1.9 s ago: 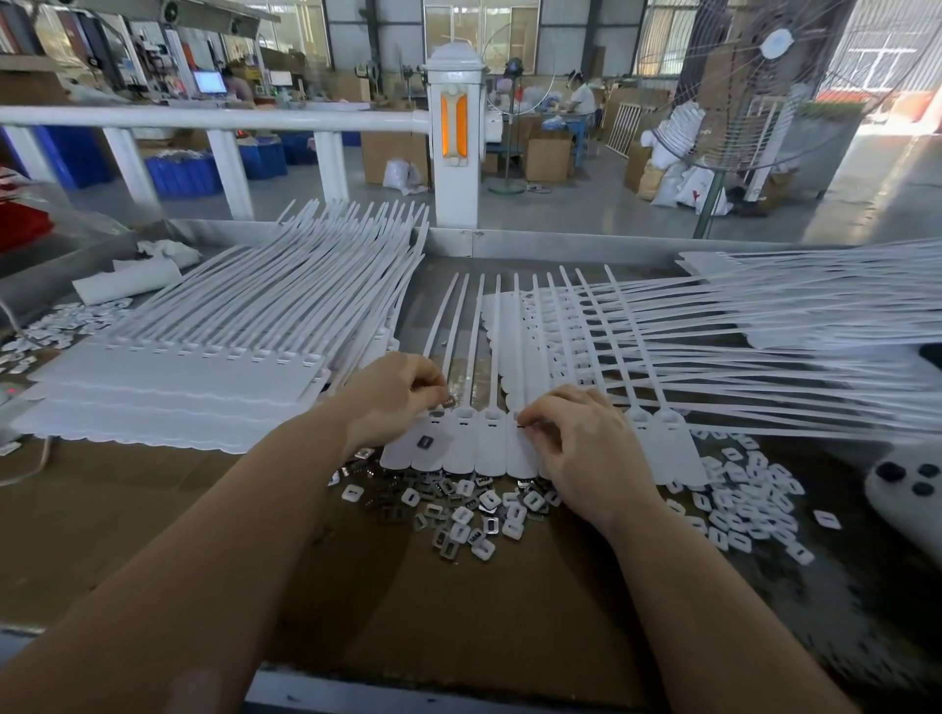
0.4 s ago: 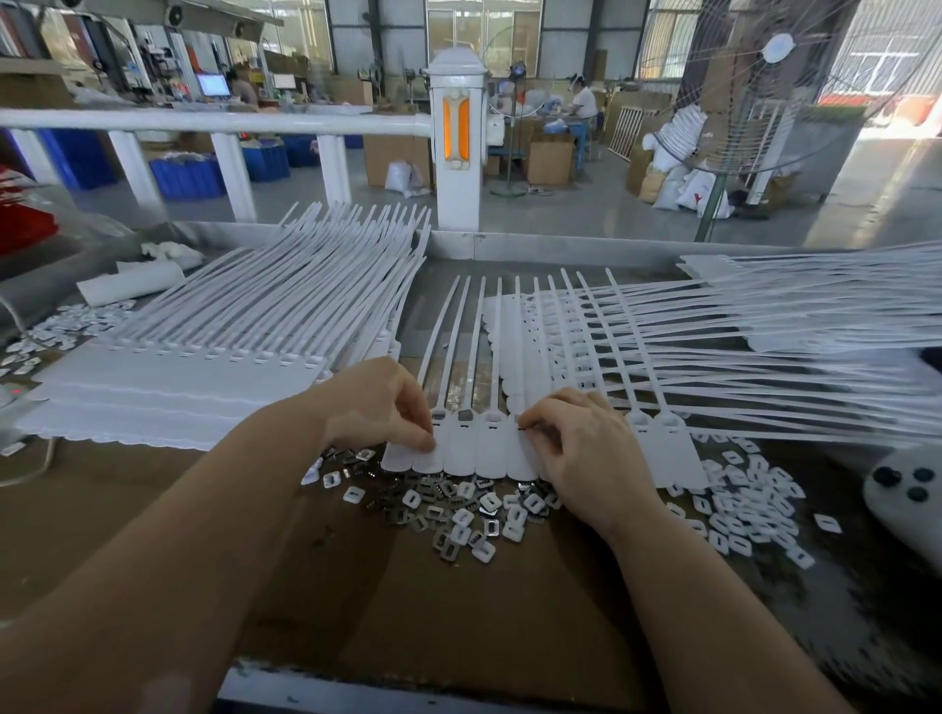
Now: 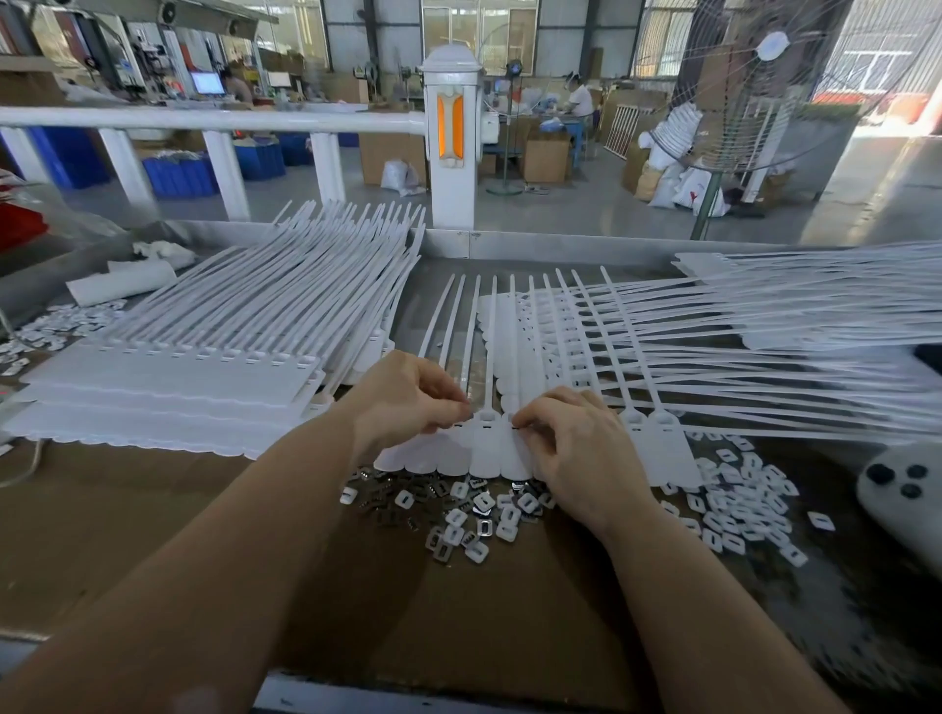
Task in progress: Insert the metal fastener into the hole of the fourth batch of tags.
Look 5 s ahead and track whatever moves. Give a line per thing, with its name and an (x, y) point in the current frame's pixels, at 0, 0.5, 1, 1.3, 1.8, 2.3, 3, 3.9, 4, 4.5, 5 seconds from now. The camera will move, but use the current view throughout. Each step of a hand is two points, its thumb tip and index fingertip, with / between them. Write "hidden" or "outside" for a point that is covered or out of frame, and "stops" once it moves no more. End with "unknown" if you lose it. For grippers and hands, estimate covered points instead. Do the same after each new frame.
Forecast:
small metal fastener: (469, 408) (486, 411) (487, 416) (487, 416) (487, 416) (487, 416) (487, 416) hidden hidden hidden hidden
small metal fastener: hidden hidden hidden hidden hidden hidden (490, 519) (511, 403) (518, 404) (520, 411) (511, 409)
left hand: (471, 412)/(469, 409) (483, 398)/(488, 399) (459, 399)/(466, 396) (444, 402)/(459, 400) (468, 410)/(484, 412) (499, 513)/(512, 502) (509, 529)/(498, 513) (510, 387)/(516, 394) (517, 391)/(523, 395) (518, 406)/(524, 407) (514, 399)/(513, 402)
right hand: (524, 419)/(509, 414) (522, 418)/(509, 414) (522, 419)/(509, 415) (522, 418)/(509, 416) (525, 419)/(510, 416) (522, 418)/(509, 414) (522, 419)/(509, 415) (517, 402)/(510, 402) (519, 401)/(517, 405) (524, 409)/(522, 419) (550, 397)/(546, 406)

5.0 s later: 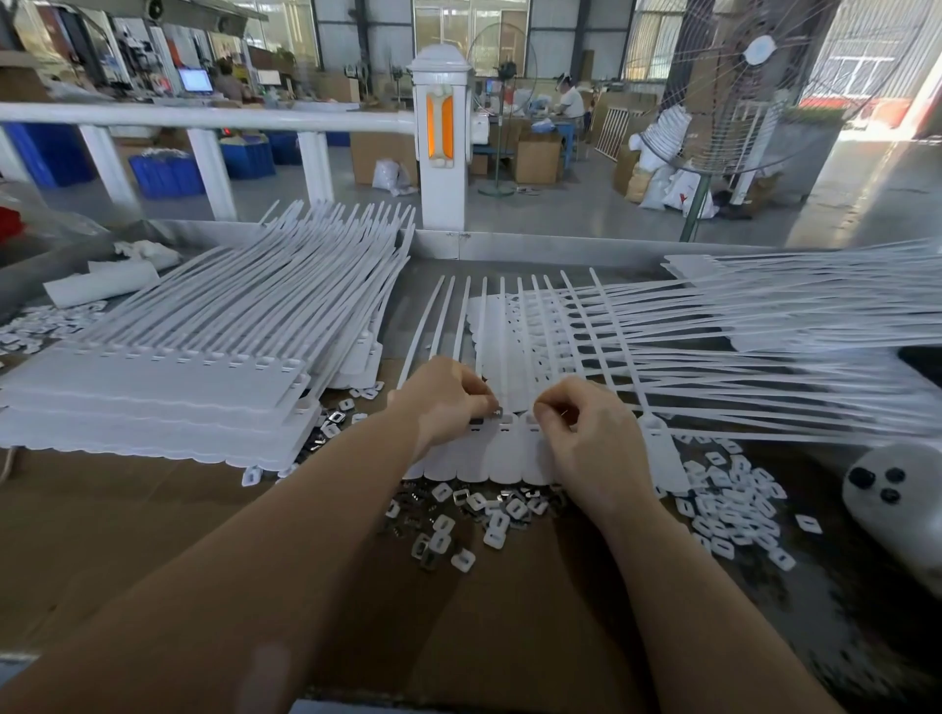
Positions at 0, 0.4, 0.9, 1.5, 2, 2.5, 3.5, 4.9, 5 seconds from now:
small metal fastener: hidden hidden hidden hidden hidden (566, 500) (536, 411) (536, 423) hidden
left hand: (503, 403)/(503, 406) (516, 410)/(510, 411) (500, 404)/(503, 402) (505, 414)/(517, 414) (578, 504)/(579, 497) (576, 489)/(583, 480) (537, 401)/(536, 407) (540, 426)/(547, 426) (560, 460)/(569, 461)
right hand: (539, 401)/(535, 410) (538, 402)/(532, 409) (541, 397)/(535, 403) (543, 397)/(535, 402) (553, 392)/(545, 395) (562, 385)/(554, 387) (615, 385)/(606, 380) stops

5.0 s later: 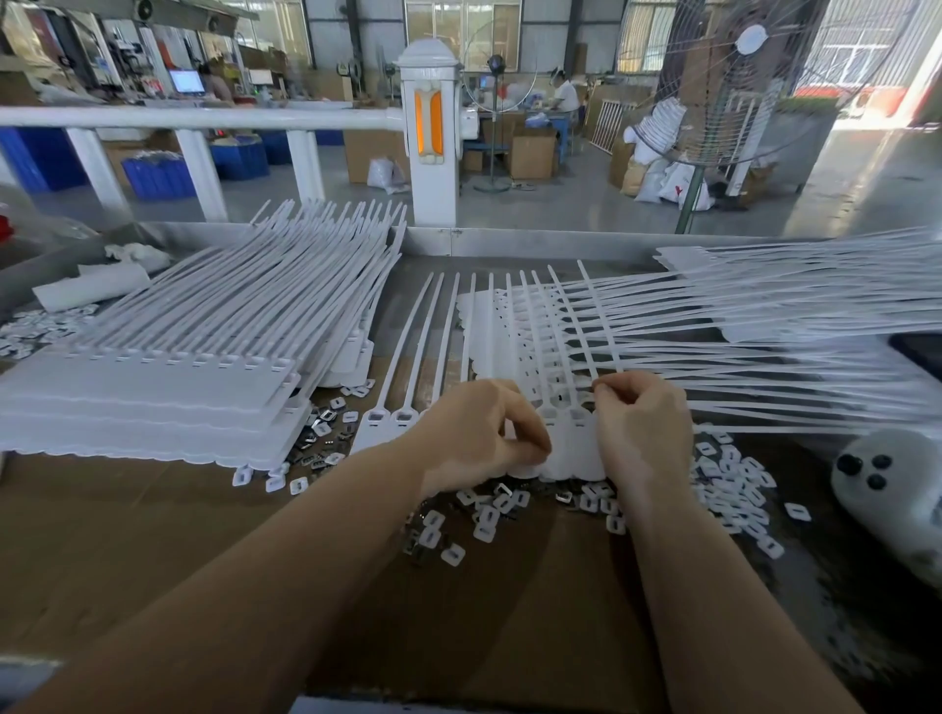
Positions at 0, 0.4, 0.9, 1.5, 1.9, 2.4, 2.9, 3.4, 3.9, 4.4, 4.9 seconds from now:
small metal fastener: (564, 498) (569, 492) (542, 406) (547, 413) (546, 412) (546, 413) (546, 414) (545, 413) (545, 413) hidden hidden
small metal fastener: hidden hidden (572, 522) (572, 522) (572, 522) (572, 522) (572, 522) (572, 522) (573, 520) (571, 408) (571, 415)
left hand: (550, 453)/(559, 454) (576, 483)/(582, 481) (542, 388)/(546, 390) (551, 397)/(551, 394) (544, 401)/(551, 399) (542, 400)/(553, 403) (547, 398)/(558, 397) (552, 476)/(559, 475) (589, 515)/(592, 506) (577, 386)/(575, 389) (588, 408)/(579, 411)
right hand: (601, 380)/(591, 376) (601, 379)/(589, 376) (599, 380)/(587, 378) (598, 378)/(589, 380) (599, 379)/(587, 379) (598, 379)/(586, 378) (597, 378)/(587, 379) (601, 379)/(589, 379) (602, 380)/(587, 379) (623, 374)/(614, 364) (621, 372)/(613, 363)

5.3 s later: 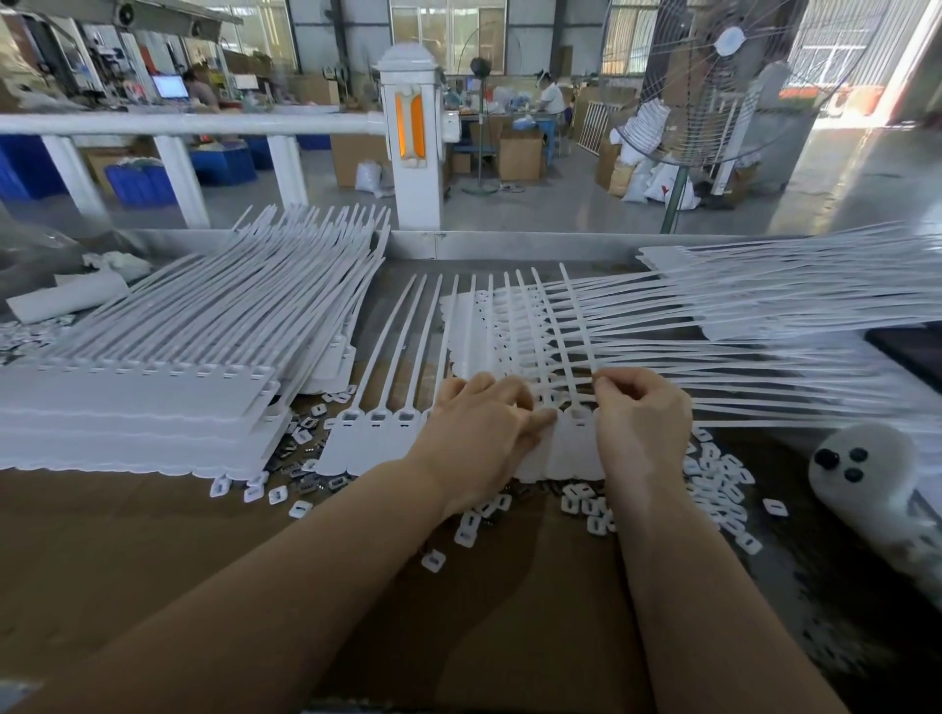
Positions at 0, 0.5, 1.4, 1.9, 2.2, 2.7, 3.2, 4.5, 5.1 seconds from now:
small metal fastener: hidden hidden (525, 494) (525, 494) (527, 496) (533, 469) (562, 408) (569, 412) (571, 415)
left hand: (548, 420)/(563, 399) (529, 432)/(541, 394) (530, 433)/(539, 398) (515, 505)/(510, 494) (541, 488)/(530, 480) (536, 441)/(540, 445) (564, 394)/(563, 396) (559, 401)/(574, 404) (562, 410)/(577, 410)
right hand: (603, 373)/(593, 366) (583, 411)/(553, 397) (555, 411)/(537, 407) (580, 409)/(556, 393) (585, 404)/(565, 390) (600, 408)/(585, 380) (601, 419)/(586, 385) (600, 411)/(582, 383) (597, 409)/(581, 386)

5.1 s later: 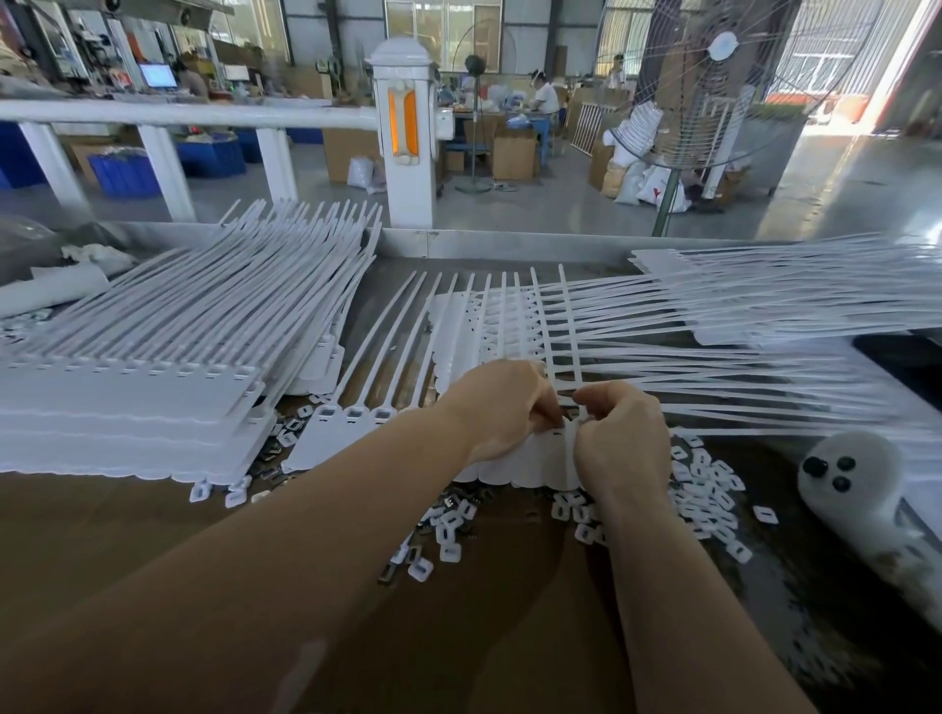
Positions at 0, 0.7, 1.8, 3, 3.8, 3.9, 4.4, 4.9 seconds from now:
small metal fastener: hidden (516, 499) (568, 415) (588, 425) stops
left hand: (554, 415)/(568, 415) (526, 492)/(538, 489) (565, 401)/(567, 411) (548, 378)/(551, 378) (342, 393)/(353, 385) (345, 396)/(355, 388) (355, 414)/(365, 407) (365, 423)/(370, 417)
right hand: (589, 414)/(573, 390) (590, 421)/(573, 390) (603, 426)/(593, 381) (613, 428)/(614, 374) (517, 407)/(514, 422) (524, 402)/(521, 417) (524, 399)/(523, 408) (574, 383)/(569, 385)

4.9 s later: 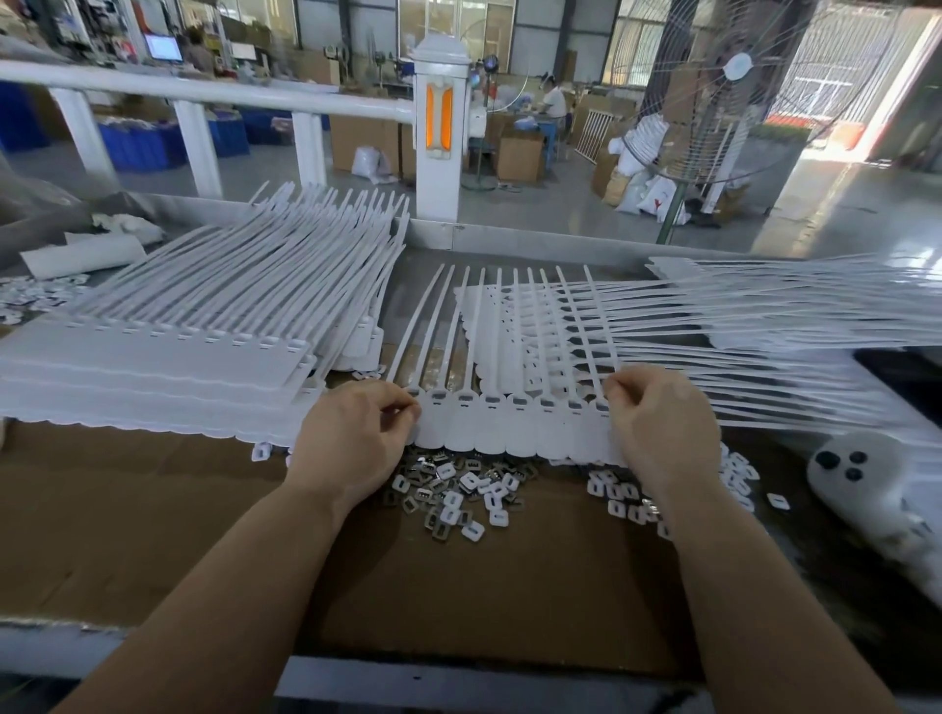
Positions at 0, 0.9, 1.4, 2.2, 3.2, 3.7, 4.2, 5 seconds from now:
small white plastic cap: hidden (645, 490) (647, 408) (624, 414) stops
left hand: (414, 398)/(416, 394) (415, 404)/(416, 397) (423, 411)/(421, 388) stops
right hand: (610, 373)/(602, 375) (632, 482)/(636, 475) (650, 409)/(644, 397) (640, 405)/(624, 398) (652, 412)/(629, 399) (650, 411)/(633, 398) (634, 402)/(629, 398) (644, 417)/(618, 395)

